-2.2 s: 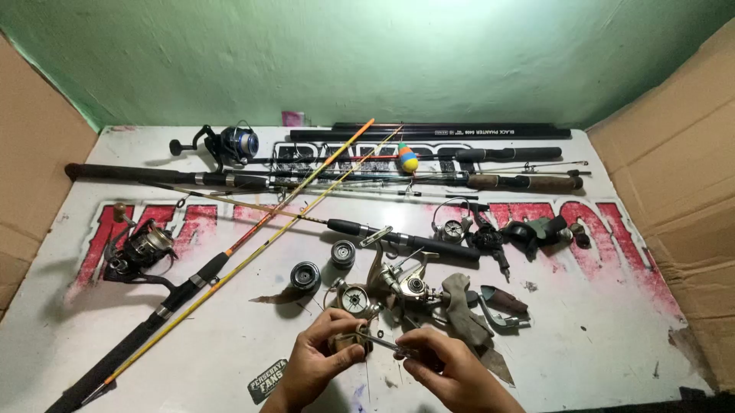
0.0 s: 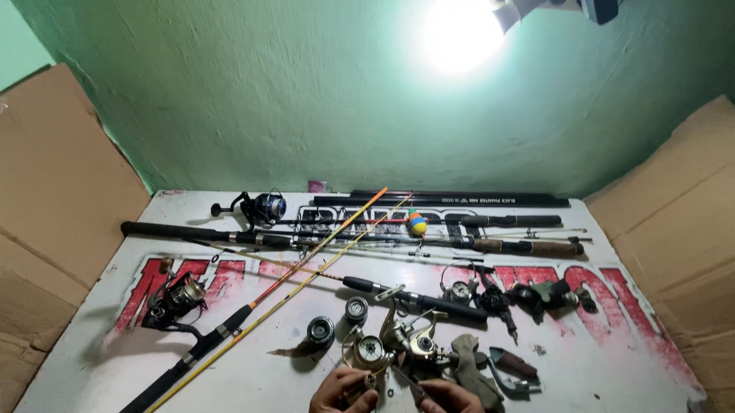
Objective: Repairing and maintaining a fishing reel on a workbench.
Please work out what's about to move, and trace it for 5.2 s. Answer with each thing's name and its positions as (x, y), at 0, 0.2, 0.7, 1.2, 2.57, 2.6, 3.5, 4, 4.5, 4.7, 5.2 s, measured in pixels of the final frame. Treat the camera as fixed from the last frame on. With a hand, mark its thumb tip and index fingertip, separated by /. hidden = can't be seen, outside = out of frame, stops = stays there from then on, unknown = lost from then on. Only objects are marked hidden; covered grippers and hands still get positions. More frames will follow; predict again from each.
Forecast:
gold fishing reel rotor: (359, 389) (354, 372) (363, 336) (362, 343) (360, 362) (361, 363) (355, 375) stops
slim silver screwdriver: (415, 389) (425, 371) (450, 365) (443, 366) (433, 387) (433, 389) (425, 393) (422, 394) (423, 399) (424, 398) (422, 406)
left hand: (375, 389)/(370, 372) (370, 382)/(364, 356) (384, 348)/(378, 320) (383, 355)/(379, 327) (380, 378)/(375, 352) (380, 379)/(376, 353) (373, 384)/(373, 367) stops
right hand: (420, 400)/(419, 384) (433, 387)/(431, 368) (456, 378)/(453, 360) (452, 380)/(447, 360) (446, 392)/(436, 387) (445, 393)/(435, 390) (431, 397)/(418, 389) (427, 400)/(424, 386) (430, 402)/(421, 397) (432, 404)/(419, 393) (427, 407)/outside

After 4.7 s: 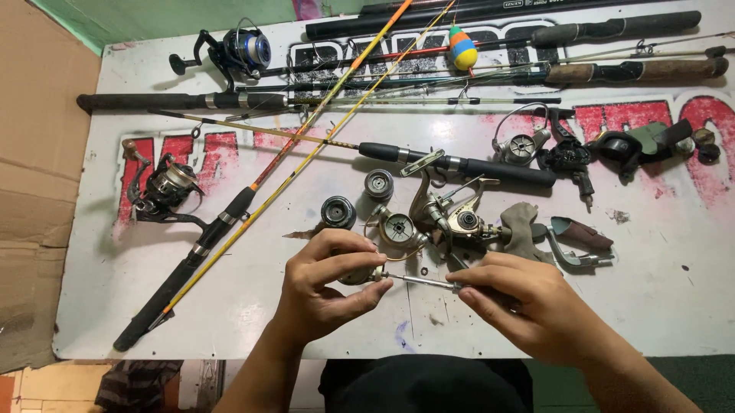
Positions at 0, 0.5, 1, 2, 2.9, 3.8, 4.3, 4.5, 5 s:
slim silver screwdriver: (454, 286) (451, 286) (449, 285) (446, 276) (441, 275) (438, 272) stops
right hand: (463, 295)/(447, 279) (457, 290)/(455, 299) (459, 289)/(453, 300) (454, 286)/(456, 274) (442, 289)/(438, 256) (446, 268)/(439, 266) (443, 261)/(433, 265) (428, 279)/(422, 260) (446, 264)/(431, 268)

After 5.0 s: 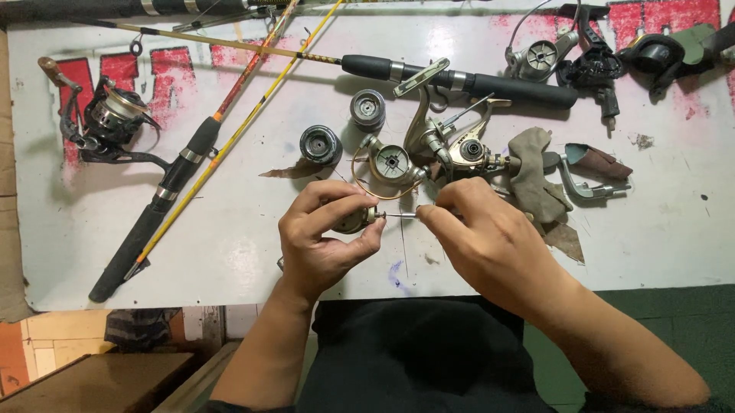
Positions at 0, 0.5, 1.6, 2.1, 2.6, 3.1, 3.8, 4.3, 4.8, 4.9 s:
gold fishing reel rotor: (354, 218) (358, 218) (371, 211) (361, 212) (380, 231) (376, 240) (360, 221) (359, 223) (371, 226) (371, 222)
slim silver screwdriver: (436, 216) (436, 214) (521, 187) (518, 193) (516, 198) (514, 202) (512, 206) (506, 207) stops
left hand: (381, 217)/(373, 200) (383, 217)/(375, 200) (400, 236)/(367, 184) (375, 216)/(370, 189) (396, 210)/(396, 207) (383, 208)/(387, 210) (356, 234)/(351, 182) (359, 243)/(345, 185) (388, 254)/(349, 203) (388, 248)/(351, 201)
right hand: (450, 208)/(433, 214) (419, 217)/(410, 205) (418, 201)/(423, 193) (422, 203)/(420, 190) (418, 207)/(408, 196) (424, 212)/(417, 195) (440, 222)/(447, 232) (448, 220)/(437, 214) (505, 200)/(504, 192) (502, 199)/(497, 184)

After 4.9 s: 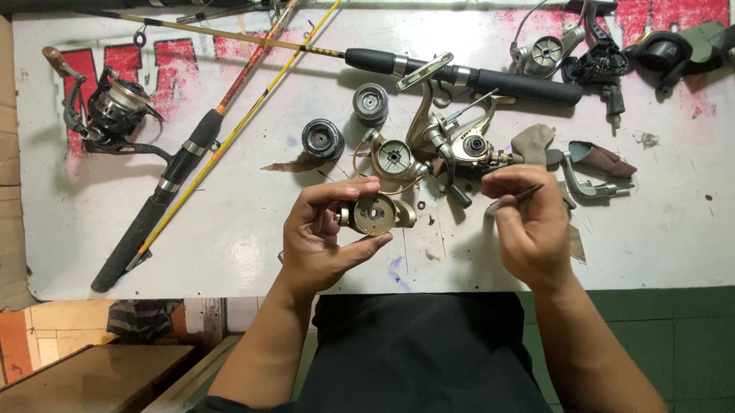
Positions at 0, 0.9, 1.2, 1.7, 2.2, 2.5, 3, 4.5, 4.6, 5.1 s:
gold fishing reel rotor: (374, 215) (348, 210) (348, 213) (350, 219) (354, 217) (356, 218) (361, 220) (353, 217) stops
slim silver screwdriver: (509, 201) (446, 228) (446, 224) (449, 229) (451, 229) (450, 230) (440, 224) (430, 212) stops
left hand: (391, 241)/(353, 193) (378, 209)/(360, 181) (381, 214)/(359, 188) (379, 211)/(367, 195) (380, 214)/(370, 195) (379, 209)/(371, 194) (376, 208)/(379, 195) (374, 209)/(367, 191) (374, 210)/(367, 194) (376, 205)/(369, 193)
right hand: (508, 192)/(503, 177) (453, 239)/(433, 212) (455, 233)/(439, 215) (451, 240)/(436, 219) (447, 242)/(437, 219) (448, 242)/(437, 219) (447, 234)/(443, 230) (420, 237)/(441, 208) (422, 226)/(452, 225) (413, 220)/(446, 220)

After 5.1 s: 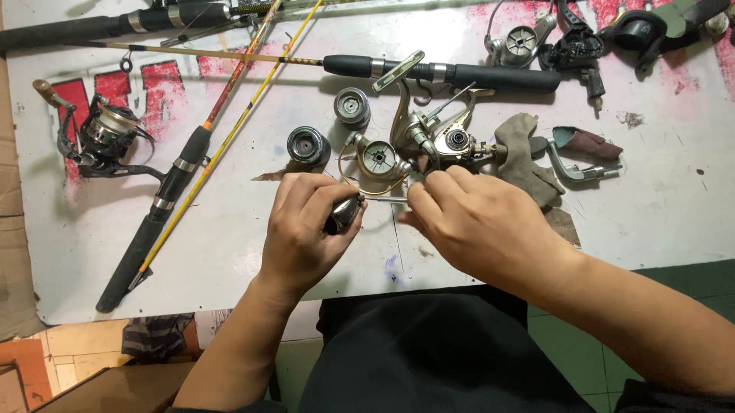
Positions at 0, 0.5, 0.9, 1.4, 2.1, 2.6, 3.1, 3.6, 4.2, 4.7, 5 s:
gold fishing reel rotor: (343, 212) (347, 213) (345, 218) (356, 227) (350, 232) (362, 234) (369, 231) (376, 231) stops
slim silver screwdriver: (416, 202) (431, 191) (440, 204) (413, 219) (433, 230) (421, 232) (423, 218) (423, 223) (426, 221) (433, 222) (427, 229)
left hand: (362, 201)/(354, 189) (372, 207)/(359, 192) (377, 213)/(359, 196) (383, 222)/(363, 204) (382, 228)/(353, 214) (394, 239)/(372, 212) (395, 229)/(377, 207) (393, 218)/(390, 207) stops
right hand: (399, 213)/(431, 211) (417, 178)/(431, 203) (399, 190)/(422, 209) (381, 230)/(390, 213) (393, 232)/(397, 213) (389, 237)/(394, 218) (394, 229)/(398, 203) (406, 218)/(399, 213) (401, 220)/(396, 207) (401, 219)/(399, 211) (401, 217)/(399, 219)

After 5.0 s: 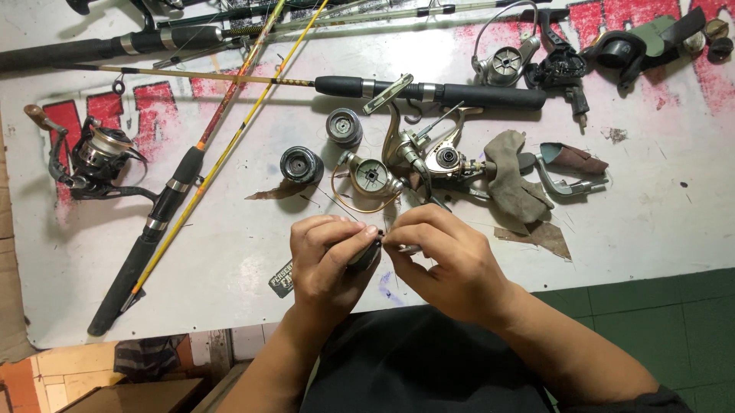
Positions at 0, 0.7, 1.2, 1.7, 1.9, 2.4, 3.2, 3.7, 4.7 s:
slim silver screwdriver: (411, 249) (434, 250) (428, 254) (419, 253) (418, 252) (414, 253) (405, 253) (406, 256) (405, 243)
right hand: (386, 238)/(383, 240) (390, 244)/(395, 249) (387, 235)/(390, 246) (389, 235)/(384, 242) (389, 236)/(384, 243) (389, 243)/(379, 237) (402, 249)/(393, 236) (395, 258)/(392, 241) (401, 250)/(403, 251)

